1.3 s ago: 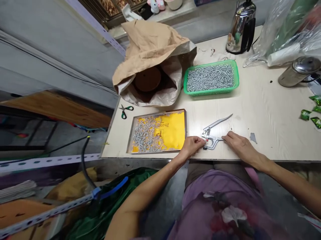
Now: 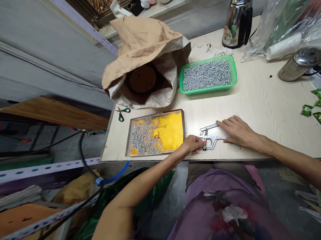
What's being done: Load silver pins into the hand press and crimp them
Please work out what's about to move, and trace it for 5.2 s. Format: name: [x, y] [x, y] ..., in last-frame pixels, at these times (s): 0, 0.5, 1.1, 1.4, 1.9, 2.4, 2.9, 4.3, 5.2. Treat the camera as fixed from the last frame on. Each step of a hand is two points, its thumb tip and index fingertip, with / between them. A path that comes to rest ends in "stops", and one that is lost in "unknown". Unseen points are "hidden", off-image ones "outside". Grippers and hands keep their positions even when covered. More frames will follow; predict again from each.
silver hand press pliers: [213, 136] [219, 135] [224, 137] [223, 139] [219, 133] [211, 136] [213, 139] stops
left hand: [207, 143]/[203, 147] [220, 141]/[222, 126] [224, 140]/[222, 135] [224, 139]/[222, 138] [222, 140]/[226, 133] [226, 148]/[229, 145] [202, 141]/[201, 142] [159, 121]/[165, 121] [179, 131]/[180, 131]
right hand: [223, 137]/[216, 124] [224, 138]/[216, 123] [225, 138]/[226, 138] [227, 137]/[225, 139] [230, 133]/[228, 125] [229, 124]/[225, 125] [231, 124]/[227, 128] [231, 126]/[226, 125] [228, 128]/[225, 126]

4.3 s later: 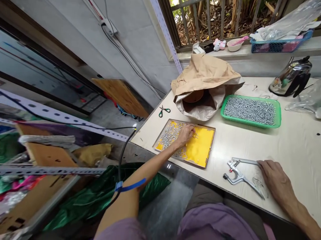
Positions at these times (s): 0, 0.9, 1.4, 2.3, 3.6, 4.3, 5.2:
silver hand press pliers: [240, 173] [239, 172] [238, 172] [238, 172] [247, 172] [248, 172] [236, 166]
left hand: [190, 131]/[195, 132] [207, 148]/[208, 148] [230, 173]/[227, 175] [230, 177]/[226, 178] [245, 180]/[251, 164] [250, 173]/[246, 170] [244, 215]/[245, 209]
right hand: [262, 167]/[255, 163] [259, 168]/[254, 164] [253, 183]/[251, 188] [245, 182]/[247, 160] [251, 182]/[254, 165] [253, 173]/[253, 172] [229, 175]/[229, 177]

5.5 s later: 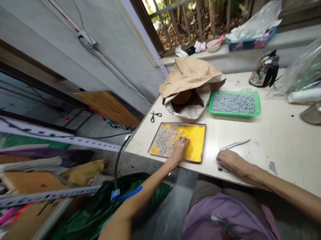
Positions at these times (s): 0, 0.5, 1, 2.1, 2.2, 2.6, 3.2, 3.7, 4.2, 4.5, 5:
silver hand press pliers: [228, 155] [230, 161] [229, 158] [230, 158] [230, 158] [230, 158] [241, 160] [241, 162] [229, 158] [227, 157] [224, 159]
left hand: [186, 142]/[189, 142] [195, 145]/[196, 146] [221, 161]/[218, 163] [222, 164]/[217, 168] [223, 165]/[218, 167] [220, 155]/[217, 159] [238, 166]/[241, 153] [239, 166]/[236, 164] [245, 180]/[248, 168] [252, 189]/[251, 170] [189, 142]/[191, 141]
right hand: [219, 156]/[218, 161] [241, 107]/[235, 108] [243, 164]/[237, 165] [238, 165]/[236, 145] [237, 164]/[236, 146] [239, 162]/[235, 151] [244, 166]/[245, 157] [244, 163]/[244, 166] [247, 153]/[244, 151] [237, 147]/[235, 147] [214, 150]/[213, 154]

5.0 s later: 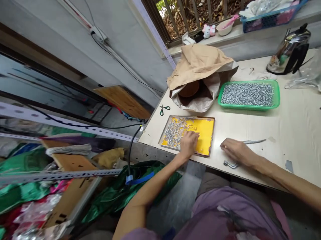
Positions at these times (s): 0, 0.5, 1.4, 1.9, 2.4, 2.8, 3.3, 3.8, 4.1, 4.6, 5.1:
silver hand press pliers: [234, 155] [238, 157] [240, 155] [239, 155] [239, 155] [239, 155] [251, 156] [253, 162] [252, 158] [241, 151] [242, 150]
left hand: [197, 136]/[199, 135] [188, 125]/[189, 127] [233, 159]/[228, 160] [229, 160]/[228, 161] [228, 160]/[228, 162] [227, 156]/[225, 159] [245, 163]/[251, 148] [248, 165]/[246, 162] [248, 163]/[251, 152] [271, 191]/[271, 168] [276, 190]/[275, 166]
right hand: [223, 146]/[222, 150] [239, 110]/[237, 107] [250, 162]/[247, 165] [247, 161]/[245, 162] [246, 161]/[245, 142] [247, 159]/[244, 146] [253, 164]/[251, 146] [255, 164]/[254, 166] [256, 163]/[254, 152] [258, 137]/[255, 139] [232, 149]/[233, 156]

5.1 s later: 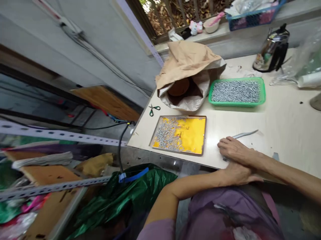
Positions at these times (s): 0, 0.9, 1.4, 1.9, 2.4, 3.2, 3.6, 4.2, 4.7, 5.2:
silver hand press pliers: [232, 145] [232, 149] [232, 147] [234, 148] [234, 148] [233, 149] [233, 149] [246, 149] [246, 149] [233, 147]
left hand: [263, 179]/[261, 158] [182, 121]/[184, 122] [209, 140]/[209, 141] [227, 150]/[223, 154] [224, 153]/[223, 156] [226, 155]/[223, 156] [226, 151]/[224, 150] [244, 155]/[243, 146] [244, 153]/[244, 144] [257, 179]/[257, 160]
right hand: [223, 145]/[224, 152] [237, 128]/[233, 128] [244, 154]/[241, 153] [249, 155]/[243, 156] [249, 154]/[242, 156] [240, 154]/[240, 135] [242, 154]/[243, 144] [247, 153]/[248, 148] [246, 153]/[246, 145] [242, 133]/[240, 134]

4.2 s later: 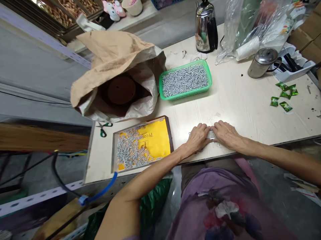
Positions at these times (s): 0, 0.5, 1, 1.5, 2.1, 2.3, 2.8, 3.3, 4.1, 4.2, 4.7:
silver hand press pliers: [211, 133] [211, 133] [199, 136] [194, 140] [195, 143] [194, 140] [199, 138] [200, 138] [200, 138] [200, 137] [209, 134]
left hand: [212, 138]/[210, 131] [211, 137]/[210, 128] [226, 156]/[222, 139] [158, 143]/[161, 140] [136, 136]/[140, 138] [150, 137]/[153, 135] [195, 145]/[193, 148] [195, 147]/[194, 149] [195, 147]/[193, 150] [194, 145]/[192, 148] [208, 141]/[209, 127]
right hand: [213, 136]/[213, 132] [213, 136]/[211, 129] [204, 119]/[204, 121] [185, 139]/[189, 142] [180, 99]/[177, 93] [197, 133]/[194, 132] [210, 139]/[209, 142] [212, 138]/[209, 142] [209, 140]/[206, 123] [209, 139]/[208, 127] [215, 140]/[210, 130]

